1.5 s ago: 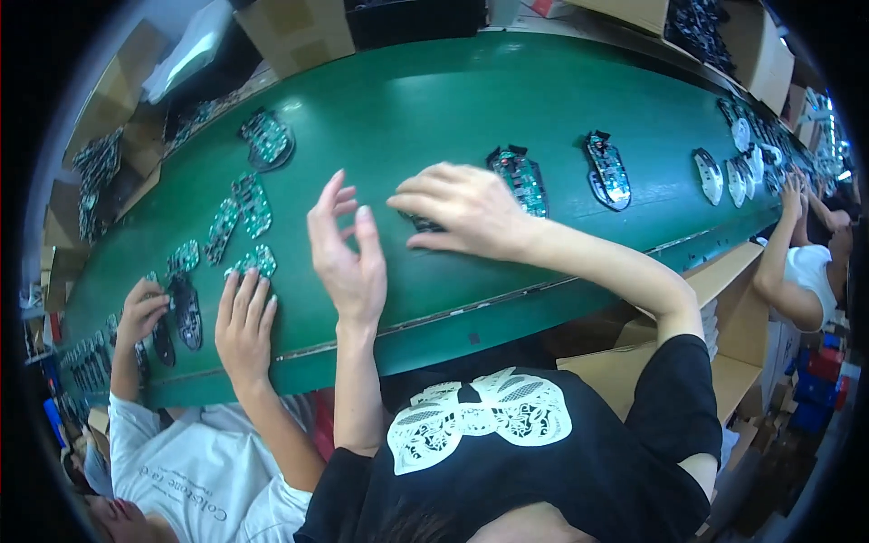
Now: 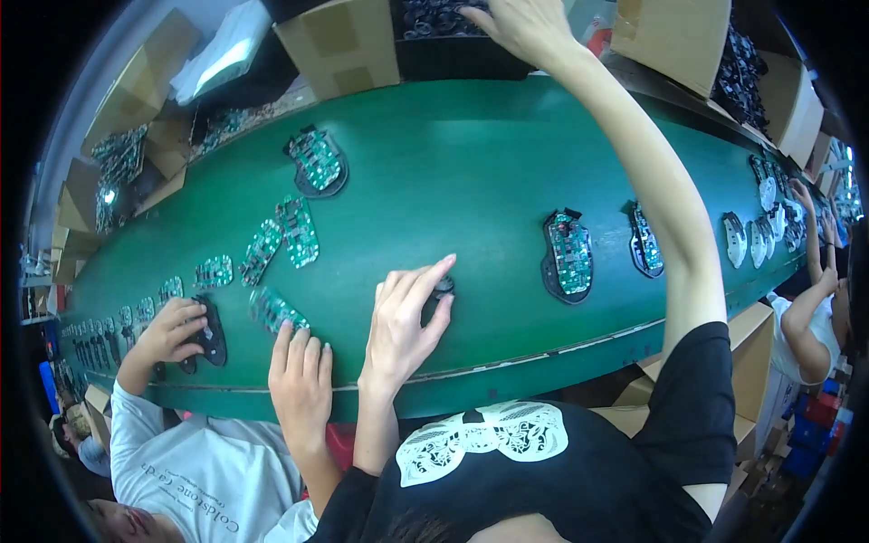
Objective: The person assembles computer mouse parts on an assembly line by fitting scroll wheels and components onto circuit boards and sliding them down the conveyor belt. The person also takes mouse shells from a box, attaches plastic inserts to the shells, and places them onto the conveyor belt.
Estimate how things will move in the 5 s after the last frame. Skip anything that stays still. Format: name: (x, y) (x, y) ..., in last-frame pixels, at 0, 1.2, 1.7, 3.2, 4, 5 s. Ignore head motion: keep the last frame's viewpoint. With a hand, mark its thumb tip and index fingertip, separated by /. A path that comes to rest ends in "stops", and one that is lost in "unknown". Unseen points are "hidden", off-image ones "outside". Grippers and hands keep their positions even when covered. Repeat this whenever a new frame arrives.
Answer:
black mouse base with green circuit board: (645, 240) (635, 238) (583, 270) (590, 273) (574, 291) (577, 295)
black scroll wheel: hidden (646, 223) (599, 249) hidden (553, 293) (553, 293)
left hand: (439, 302)/(445, 253) (556, 287)/(576, 253) (556, 322)/(579, 287) (563, 321)/(590, 282) (546, 328)/(579, 302) (543, 334)/(580, 306)
right hand: (474, 13)/outside (640, 234)/(643, 213) (598, 264)/(597, 230) (611, 271)/(598, 240) (598, 316)/(608, 305) (605, 317)/(611, 303)

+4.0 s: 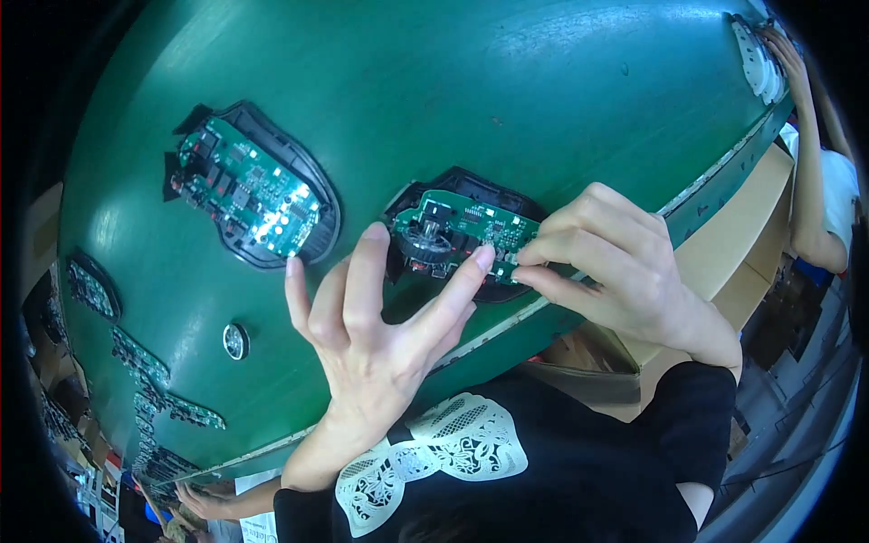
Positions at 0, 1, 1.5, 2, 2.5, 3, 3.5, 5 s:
black mouse base with green circuit board: (466, 233) (478, 227) (484, 224) (487, 226) (496, 231) hidden hidden hidden
left hand: (442, 300)/(478, 259) (444, 302)/(487, 256) (447, 298)/(494, 253) (452, 282)/(502, 241) (401, 322)/(382, 268) (285, 365)/(224, 348) (317, 400)/(323, 400) (310, 399)/(298, 386)
right hand: (525, 267)/(539, 253) (543, 256)/(546, 245) (547, 267)/(545, 235) (535, 247)/(555, 216) (516, 278)/(498, 243) unknown

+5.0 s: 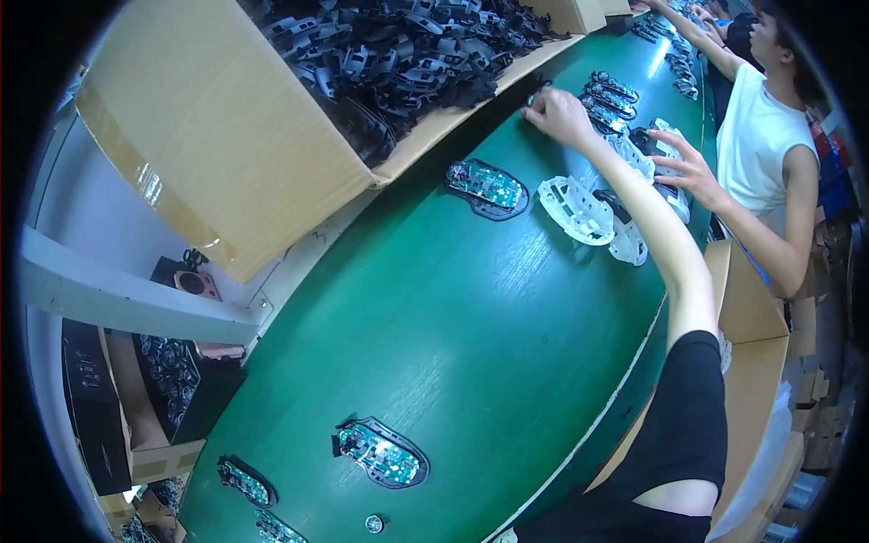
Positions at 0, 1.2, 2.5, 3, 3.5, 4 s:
black mouse base with green circuit board: (383, 453) (383, 453) (379, 435) (386, 479) (408, 529) (400, 534)
black scroll wheel: (375, 523) (375, 523) (441, 480) (469, 486) (369, 528) hidden
black mouse base with green circuit board: (539, 95) (537, 138) stops
left hand: outside outside (415, 494)/(385, 474) (423, 518)/(408, 499) outside outside/(397, 542)
right hand: (524, 113)/(537, 110) (570, 145)/(565, 126) (446, 494)/(418, 468) (469, 505)/(447, 487) outside/(353, 542) (387, 539)/(352, 536)

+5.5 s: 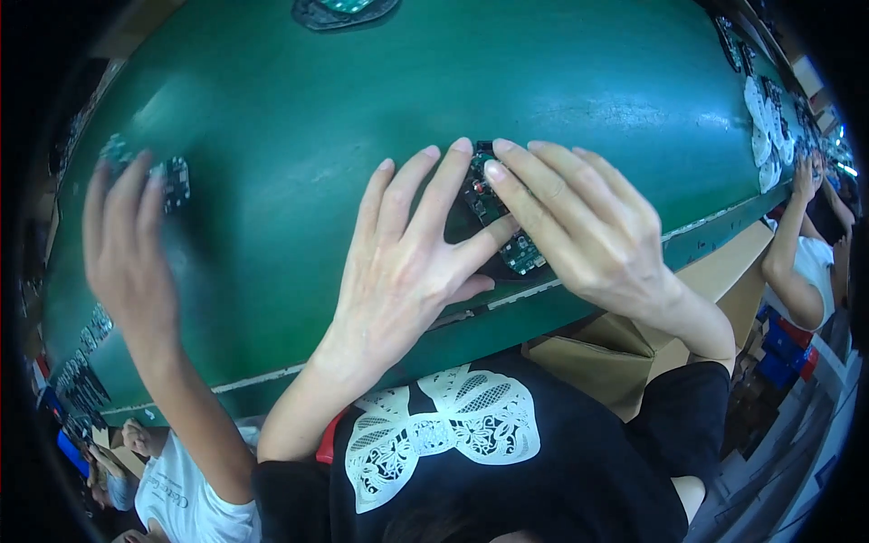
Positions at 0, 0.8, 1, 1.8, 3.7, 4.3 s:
black mouse base with green circuit board: (502, 214) (538, 194) (536, 194) (545, 193) (745, 20) (745, 20)
black mouse base with green circuit board: (345, 11) (345, 11) (345, 11) (345, 11) (389, 3) (449, 142)
left hand: (462, 279)/(506, 219) (474, 263)/(529, 227) (472, 265)/(525, 225) (478, 264)/(531, 223) (443, 68)/(456, 19) (411, 244)/(450, 164)
right hand: (541, 208)/(509, 160) (553, 256)/(566, 239) (549, 254)/(562, 240) (556, 252)/(565, 238) (689, 33)/(696, 4) unknown

